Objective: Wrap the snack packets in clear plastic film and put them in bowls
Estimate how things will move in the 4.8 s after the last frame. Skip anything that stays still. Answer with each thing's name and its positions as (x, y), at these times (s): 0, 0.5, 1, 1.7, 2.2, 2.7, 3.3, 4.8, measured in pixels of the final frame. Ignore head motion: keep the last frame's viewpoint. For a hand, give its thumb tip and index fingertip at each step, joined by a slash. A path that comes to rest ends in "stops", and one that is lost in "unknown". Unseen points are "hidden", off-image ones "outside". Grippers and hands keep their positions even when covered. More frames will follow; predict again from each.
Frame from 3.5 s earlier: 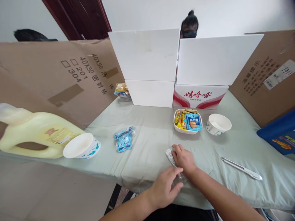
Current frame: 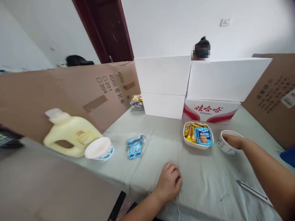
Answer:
blue snack packets: (135, 141) (140, 142) (154, 137) (188, 179) (191, 179) (191, 180) (188, 177) (194, 182)
clear plastic film: (141, 138) (142, 142) (155, 136) (188, 178) (193, 179) (192, 179) (189, 178) (190, 195)
white utility knife: (255, 193) (255, 193) (255, 197) (199, 182) (241, 190) stops
left hand: (180, 179)/(181, 179) (141, 146)/(142, 139) (153, 136)/(153, 137) (183, 163)/(185, 166) (188, 174)/(189, 172) (189, 176)/(188, 172) (157, 156)/(158, 156) (191, 183)/(194, 174)

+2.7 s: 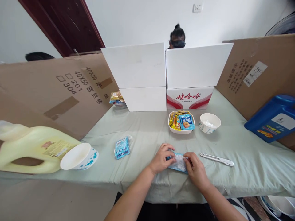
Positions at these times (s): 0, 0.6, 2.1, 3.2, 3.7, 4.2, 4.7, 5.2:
blue snack packets: (178, 163) (175, 160) (182, 163) (185, 159) (193, 112) (191, 120) stops
clear plastic film: (179, 161) (175, 161) (179, 175) (177, 162) (177, 162) (177, 162) (171, 171) (168, 175)
left hand: (176, 159)/(175, 156) (144, 149)/(146, 149) (179, 165)/(181, 157) (183, 155)/(183, 158) (181, 164)/(183, 165) (181, 164)/(183, 165) (174, 161)/(174, 155) (157, 158)/(160, 153)
right hand: (185, 160)/(183, 156) (211, 164)/(207, 161) (189, 158)/(183, 150) (189, 163)/(186, 158) (193, 115)/(195, 114) (187, 110)/(189, 109) (181, 171)/(176, 158) (179, 168)/(177, 167)

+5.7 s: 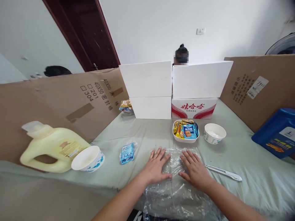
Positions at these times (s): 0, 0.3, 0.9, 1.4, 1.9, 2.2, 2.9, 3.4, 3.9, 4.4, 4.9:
clear plastic film: (175, 181) (177, 182) (179, 186) (174, 175) (172, 169) (174, 169) (166, 173) (176, 176) (177, 170) (176, 168) (187, 185)
left hand: (169, 176)/(169, 155) (156, 161)/(157, 152) (148, 198)/(154, 199) (150, 164)/(152, 162) (150, 160)/(152, 153) (167, 167)/(169, 157) (156, 179)/(154, 161) (146, 185)/(152, 185) (153, 162)/(154, 161) (173, 174)/(170, 160) (179, 182)/(179, 174)
right hand: (180, 173)/(181, 157) (189, 174)/(187, 159) (215, 215)/(210, 214) (199, 178)/(198, 168) (194, 163)/(195, 156) (194, 164)/(194, 156) (180, 178)/(180, 162) (206, 201)/(200, 196) (200, 168)/(200, 168) (176, 186)/(177, 165) (219, 213)/(205, 200)

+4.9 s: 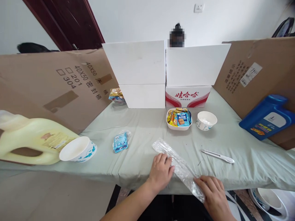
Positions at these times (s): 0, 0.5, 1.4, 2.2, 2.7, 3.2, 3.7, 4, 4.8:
clear plastic film: (179, 168) (178, 161) (173, 159) (178, 164) (179, 163) (174, 158) (178, 158) (175, 159) hidden
left hand: (171, 166)/(172, 159) (170, 176)/(180, 168) (171, 156)/(172, 157) (174, 160)/(177, 158) (175, 165)/(179, 153) (170, 161)/(175, 149) (175, 164)/(174, 162) (170, 162)/(173, 159) (168, 159)/(171, 157)
right hand: (205, 189)/(194, 179) (187, 165)/(182, 163) (173, 147)/(172, 145) (184, 181)/(175, 165) (181, 173)/(175, 173) (175, 153)/(176, 153) (184, 147)/(183, 144) (172, 174)/(171, 155) (198, 115)/(199, 114)

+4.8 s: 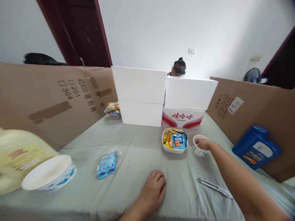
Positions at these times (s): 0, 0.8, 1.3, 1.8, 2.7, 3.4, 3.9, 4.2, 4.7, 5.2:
blue snack packets: (107, 165) (107, 167) (156, 160) (168, 188) (161, 184) (168, 190) (163, 194) (166, 190) (170, 192) (162, 174)
clear plastic film: (109, 163) (110, 163) (158, 162) (170, 192) (158, 188) (189, 211) outside outside outside outside
white utility knife: (216, 188) (216, 188) (216, 190) (190, 184) (220, 197) stops
left hand: (162, 189)/(167, 186) (112, 167)/(118, 153) (151, 166)/(150, 162) (164, 199)/(164, 189) (145, 175)/(146, 173) (156, 195)/(160, 196) outside/(176, 220) (162, 202)/(160, 182) (169, 177)/(166, 178) (157, 181)/(162, 169)

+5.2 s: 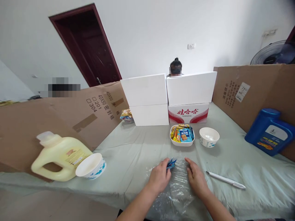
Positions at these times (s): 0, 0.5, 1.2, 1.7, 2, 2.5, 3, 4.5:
blue snack packets: (171, 164) (162, 152) (179, 130) (179, 133) stops
clear plastic film: (173, 190) (173, 190) (173, 190) (176, 170) (174, 183) (175, 190) (172, 188) (164, 179)
left hand: (167, 170)/(171, 160) (160, 154)/(160, 145) (183, 136)/(180, 127) (183, 184)/(182, 179) (166, 171)/(168, 162) (171, 171)/(171, 163) (158, 167)/(156, 158) (150, 170)/(152, 162)
right hand: (189, 168)/(185, 159) (186, 170)/(182, 163) (184, 172)/(180, 166) (183, 174)/(178, 164) (181, 188)/(180, 173) (185, 170)/(184, 163) (186, 172)/(187, 160) (194, 171)/(194, 164)

